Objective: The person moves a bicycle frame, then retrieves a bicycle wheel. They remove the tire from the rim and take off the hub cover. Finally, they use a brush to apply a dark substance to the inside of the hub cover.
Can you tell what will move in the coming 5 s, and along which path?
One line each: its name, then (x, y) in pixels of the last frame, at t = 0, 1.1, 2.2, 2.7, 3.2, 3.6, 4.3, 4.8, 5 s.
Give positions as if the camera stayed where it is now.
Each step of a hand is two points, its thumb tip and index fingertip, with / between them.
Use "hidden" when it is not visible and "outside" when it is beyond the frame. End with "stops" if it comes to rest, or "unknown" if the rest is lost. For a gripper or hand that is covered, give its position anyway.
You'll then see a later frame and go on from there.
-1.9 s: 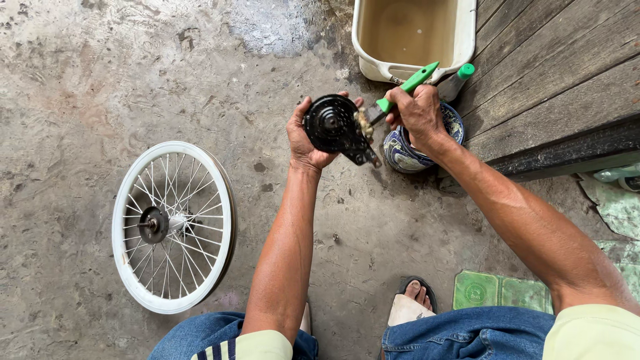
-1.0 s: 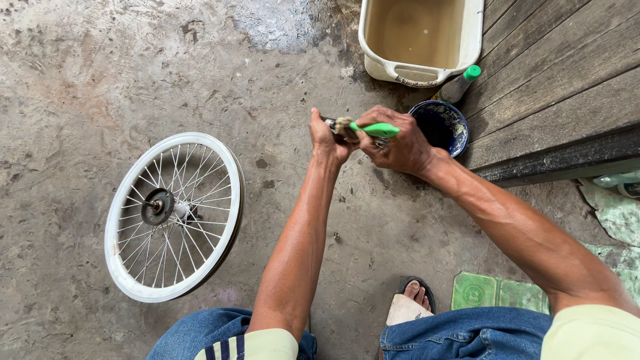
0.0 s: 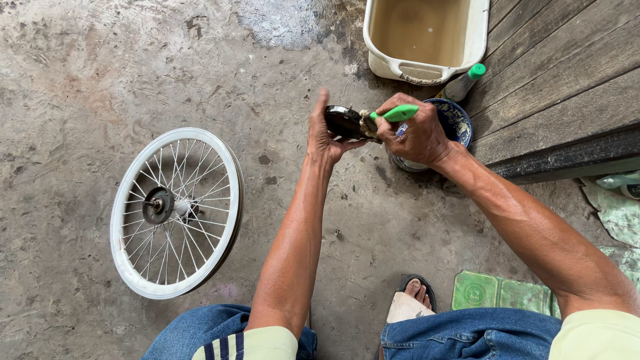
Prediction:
black round metal hub cover: (344, 122) (364, 115) (349, 115) (339, 112) (346, 110) (354, 115) (364, 131) (366, 141) (366, 143)
green-handled paintbrush: (386, 117) (433, 86) (412, 92) (404, 102) (413, 93) (414, 90) (407, 90) (402, 86) (399, 88)
left hand: (315, 94)/(342, 111) (339, 94)/(350, 108) (325, 98)/(341, 99) (309, 94)/(328, 93) (316, 91)/(331, 93) (333, 95)/(341, 106) (343, 96)/(381, 106) (356, 108)/(373, 137) (361, 107)/(372, 140)
right hand: (377, 120)/(383, 116) (431, 78)/(423, 85) (406, 88)/(399, 94) (400, 99)/(394, 105) (408, 91)/(400, 96) (408, 87)/(400, 91) (399, 86)/(396, 88) (394, 88)/(397, 94) (392, 86)/(397, 95)

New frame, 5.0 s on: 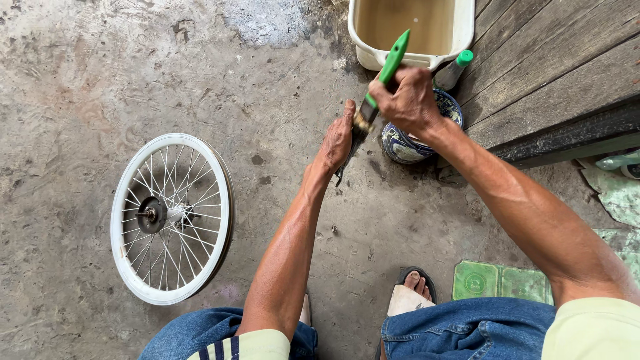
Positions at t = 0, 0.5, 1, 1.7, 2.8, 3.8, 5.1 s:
black round metal hub cover: (356, 137) (358, 124) (334, 108) (330, 108) (332, 107) (321, 100) (334, 109)
green-handled paintbrush: (384, 79) (399, 73) (349, 119) (349, 127) (370, 101) (375, 112) (376, 104)
left hand: (348, 101)/(362, 133) (332, 89)/(371, 97) (304, 88)/(344, 83) (304, 81)/(332, 78) (301, 84)/(340, 80) (295, 91)/(326, 69) (308, 83)/(346, 79)
right hand: (377, 77)/(383, 87) (386, 66)/(387, 72) (344, 123)/(347, 122) (346, 134)/(351, 137) (360, 106)/(361, 109) (364, 108)/(366, 104) (371, 103)/(370, 105)

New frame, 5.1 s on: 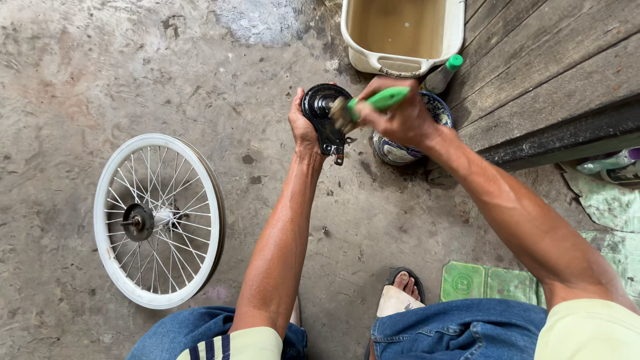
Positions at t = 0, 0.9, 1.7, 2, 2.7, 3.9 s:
black round metal hub cover: (325, 110) (332, 112) (342, 121) (345, 117) (318, 81) (323, 26)
green-handled paintbrush: (367, 105) (357, 123) (376, 102) (417, 109) (409, 122) (409, 122)
left hand: (299, 83)/(337, 80) (307, 87)/(341, 88) (320, 92)/(353, 100) (319, 86)/(353, 91) (295, 31)/(297, 31) outside
right hand: (362, 104)/(361, 107) (356, 115)/(355, 118) (371, 100)/(374, 105) (406, 112)/(426, 117) (336, 128)/(350, 131) (394, 32)/(380, 50)

